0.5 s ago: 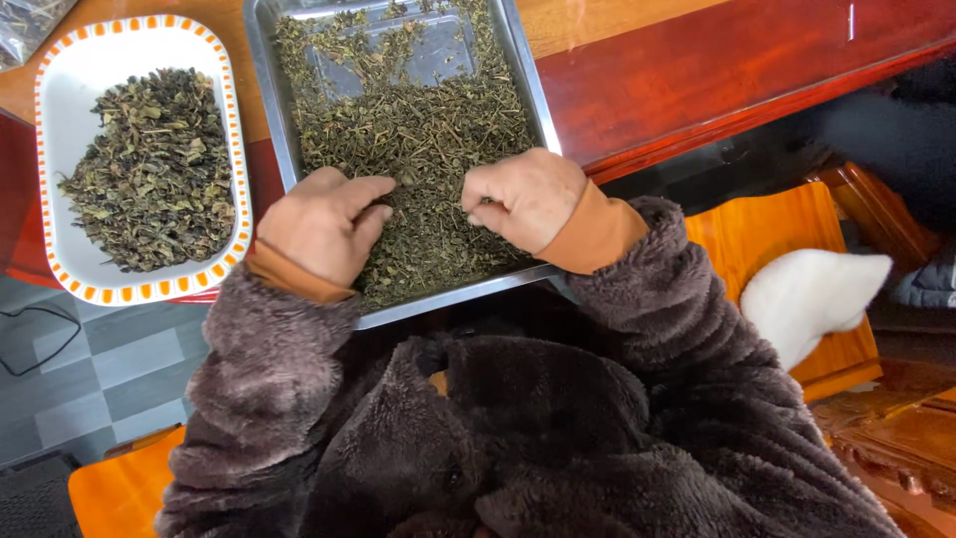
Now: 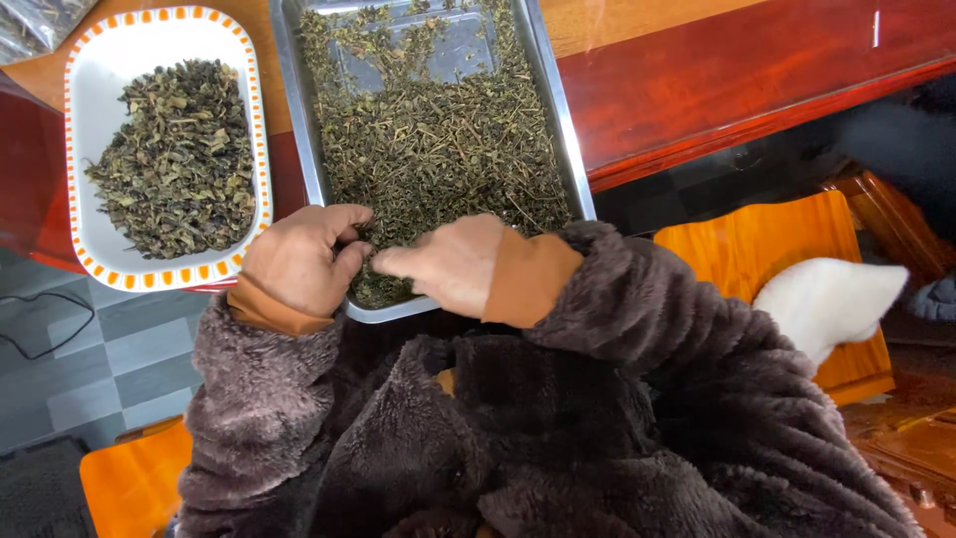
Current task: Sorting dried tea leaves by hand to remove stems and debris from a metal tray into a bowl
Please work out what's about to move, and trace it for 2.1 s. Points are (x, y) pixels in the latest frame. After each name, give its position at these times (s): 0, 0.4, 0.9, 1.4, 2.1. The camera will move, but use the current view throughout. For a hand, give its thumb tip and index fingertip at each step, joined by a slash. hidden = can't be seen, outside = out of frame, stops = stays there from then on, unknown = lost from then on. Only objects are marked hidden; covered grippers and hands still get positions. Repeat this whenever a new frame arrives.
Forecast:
left hand: (364, 249)/(371, 215) (351, 241)/(365, 212) (386, 206)/(393, 184) (401, 210)/(401, 189) (384, 204)/(390, 182)
right hand: (413, 274)/(378, 260) (446, 225)/(428, 210) (479, 174)/(471, 182) (472, 198)/(462, 185) (492, 158)/(476, 137)

